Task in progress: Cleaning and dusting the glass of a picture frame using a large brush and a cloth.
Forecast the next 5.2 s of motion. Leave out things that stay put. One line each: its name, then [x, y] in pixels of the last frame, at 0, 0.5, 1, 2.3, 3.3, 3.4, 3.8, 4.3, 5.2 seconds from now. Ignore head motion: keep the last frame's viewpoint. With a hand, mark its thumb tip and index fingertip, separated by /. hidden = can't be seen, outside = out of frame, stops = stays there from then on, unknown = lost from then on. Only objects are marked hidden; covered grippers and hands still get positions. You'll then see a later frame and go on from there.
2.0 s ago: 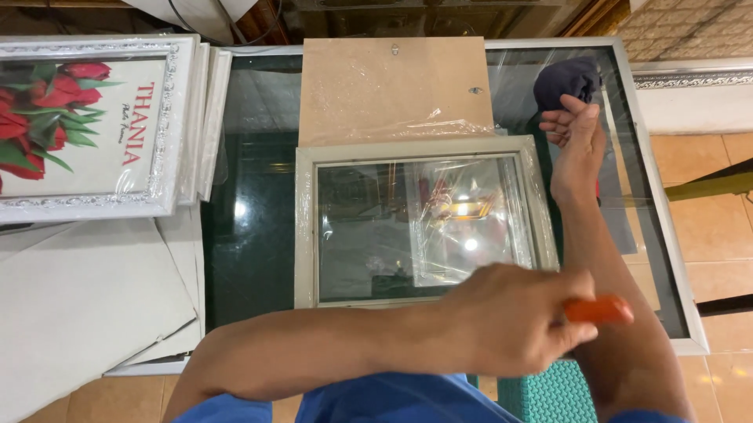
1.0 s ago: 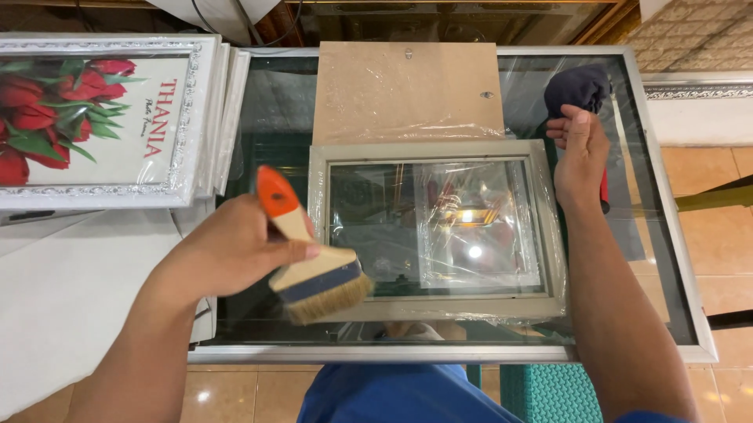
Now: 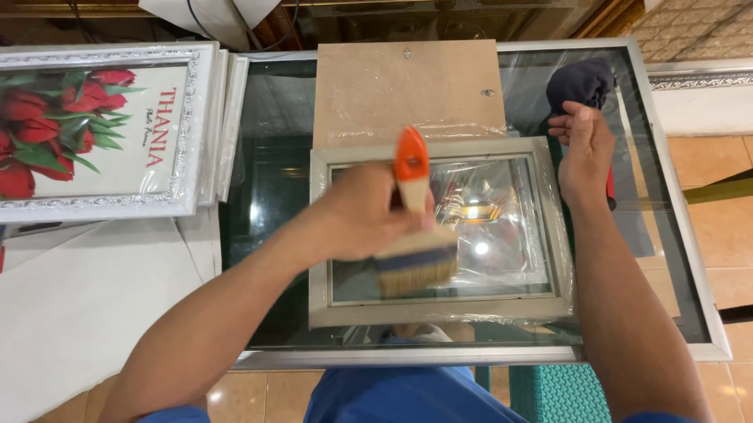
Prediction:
wide paintbrush with orange-tipped wooden handle: [415, 229] [433, 205] [471, 207] [526, 77] [305, 280] [307, 326] [390, 283] [533, 269] [611, 132]
left hand: [414, 207]/[415, 199] [435, 185]/[433, 171] [475, 194]/[471, 180] [531, 90]/[525, 64] [317, 312]/[329, 295] [311, 354]/[329, 323] [392, 315]/[389, 259] [318, 139]/[311, 141] [332, 148]/[316, 160]
right hand: [587, 109]/[564, 107] [587, 110]/[563, 106] [587, 110]/[564, 106] [608, 111]/[569, 104] [600, 111]/[572, 104] [584, 115]/[569, 107] [370, 336]/[375, 306] [495, 271]/[496, 233] [584, 142]/[591, 112]

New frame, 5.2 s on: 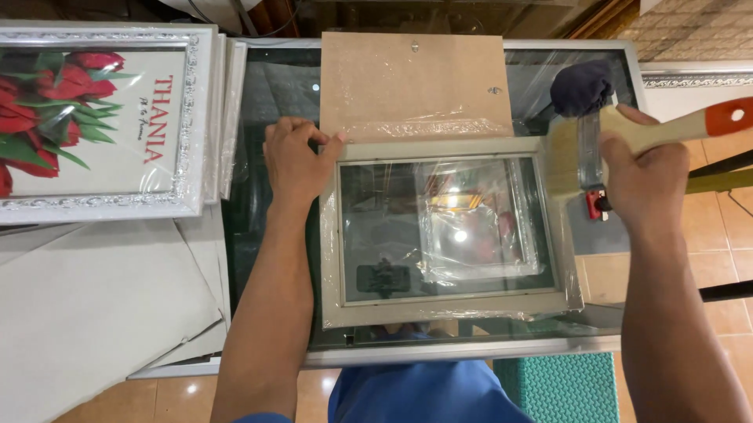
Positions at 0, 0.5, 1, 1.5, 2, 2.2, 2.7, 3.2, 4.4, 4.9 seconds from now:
wide paintbrush with orange-tipped wooden handle: [629, 136] [603, 321] [458, 169] [372, 185] [410, 212] [407, 169] [457, 199] [634, 210] [594, 131] [526, 106]
left hand: [343, 140]/[325, 152] [343, 142]/[325, 156] [342, 140]/[323, 149] [276, 116]/[289, 118] [280, 115]/[293, 118] [325, 125]/[318, 123] [332, 136]/[326, 139] [337, 138]/[328, 140] stops
right hand: [602, 144]/[610, 115] [597, 326]/[563, 301] [444, 183]/[432, 161] [373, 204]/[356, 181] [388, 233]/[378, 196] [394, 179]/[393, 142] [450, 205]/[442, 167] [605, 215]/[609, 182] [601, 160]/[579, 138] [526, 141]/[519, 115]

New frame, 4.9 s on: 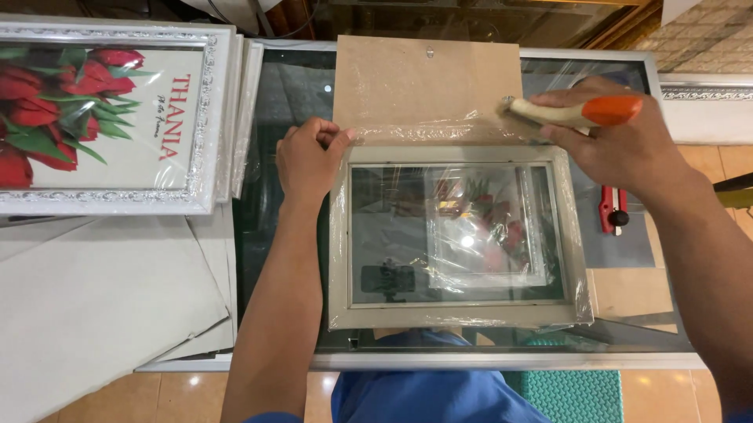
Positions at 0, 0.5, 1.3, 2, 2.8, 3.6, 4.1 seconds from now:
wide paintbrush with orange-tipped wooden handle: [541, 113] [473, 114] [405, 336] [442, 341] [636, 215] stops
dark navy cloth: [614, 78] [614, 78] [614, 78] [614, 78] [597, 105] [526, 198] [374, 183]
left hand: [350, 136]/[335, 139] [347, 135]/[335, 137] [341, 128]/[333, 134] [334, 128]/[329, 131] [334, 131]/[328, 133] [349, 141]/[345, 142] [359, 138]/[346, 144]
right hand: [540, 148]/[534, 122] [468, 139]/[461, 111] [418, 346]/[402, 322] [468, 345]/[445, 308] [616, 106]/[648, 87] [520, 217]/[526, 172] [364, 216]/[366, 174]

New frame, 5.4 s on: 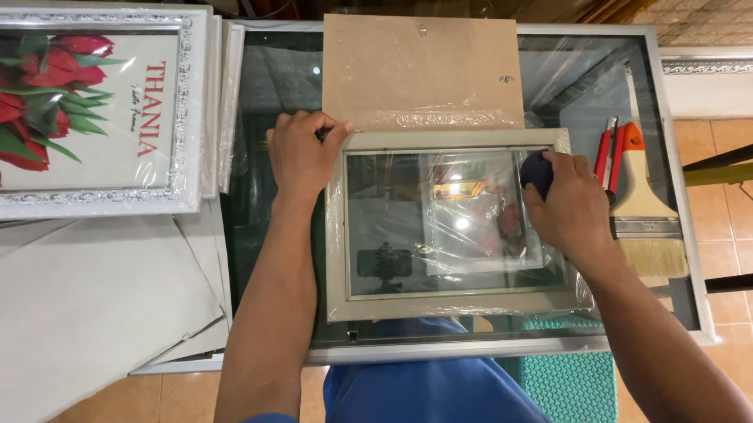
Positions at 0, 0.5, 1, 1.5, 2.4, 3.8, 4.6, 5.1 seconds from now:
dark navy cloth: [538, 174] [354, 183] [457, 219] [457, 192] [382, 171] [389, 183] [361, 212] [533, 190]
left hand: [353, 127]/[339, 138] [351, 129]/[337, 139] [355, 119]/[337, 98] [456, 188]/[433, 181] [372, 157]/[357, 144] [366, 203]/[373, 167] [330, 220]/[358, 193] [498, 204]/[522, 174]
right hand: [526, 195]/[544, 159] [367, 209]/[351, 179] [446, 230]/[450, 181] [461, 202]/[455, 187] [531, 169]/[534, 150] [549, 151]/[551, 138] [540, 150]/[547, 135] [540, 149]/[544, 134]

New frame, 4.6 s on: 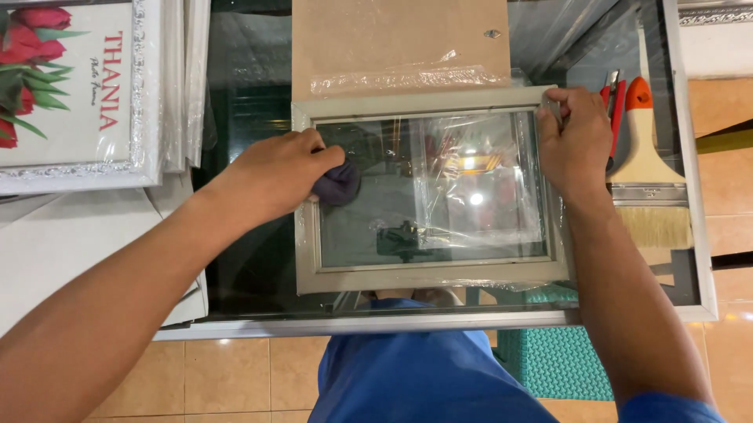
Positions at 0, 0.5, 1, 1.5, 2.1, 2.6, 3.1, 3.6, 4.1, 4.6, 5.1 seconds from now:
dark navy cloth: [337, 181] [523, 156] [367, 188] [516, 189] [461, 217] [417, 229] [495, 232] [344, 182] [476, 134] [538, 159] [459, 230]
left hand: [309, 190]/[337, 162] [493, 174]/[519, 141] [347, 203]/[367, 172] [486, 198]/[504, 173] [436, 220]/[465, 203] [397, 219]/[427, 215] [474, 239]/[489, 218] [351, 200]/[331, 168] [475, 149]/[449, 131] [509, 168]/[509, 145] [444, 250]/[437, 219]
right hand: [543, 114]/[551, 97] [542, 113]/[546, 96] [553, 110]/[556, 84] [552, 108]/[552, 82] [555, 109]/[555, 84] [554, 106]/[554, 81] [555, 107]/[555, 82] [552, 107]/[552, 82] stops

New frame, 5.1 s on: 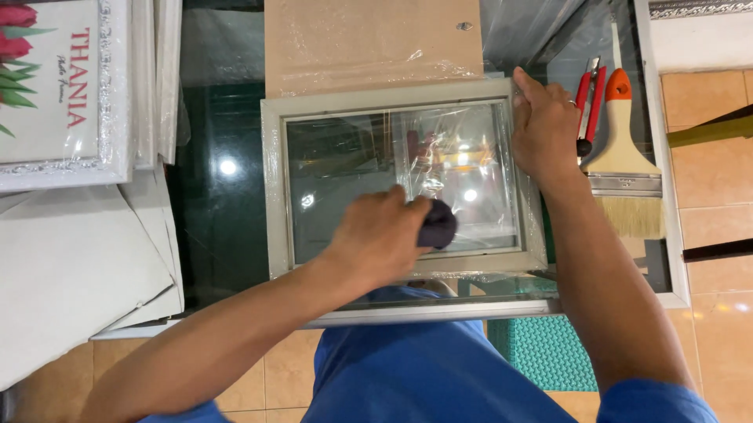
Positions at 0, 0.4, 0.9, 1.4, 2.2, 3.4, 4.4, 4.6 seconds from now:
dark navy cloth: [434, 224] [334, 226] [477, 162] [308, 140] [303, 127] [361, 214] [464, 143] [335, 150]
left hand: [421, 245]/[413, 214] [332, 246]/[317, 212] [290, 126]/[275, 96] [295, 119]/[281, 104] [293, 116]/[285, 102] [294, 114]/[281, 105] [291, 112]/[280, 105] [279, 109]/[281, 104]
right hand: [522, 105]/[517, 77] [501, 128]/[504, 79] [473, 167]/[485, 139] [319, 154]/[333, 133] [312, 144]/[311, 129] [368, 227]/[357, 207] [454, 157]/[477, 143] [338, 161]/[340, 144]

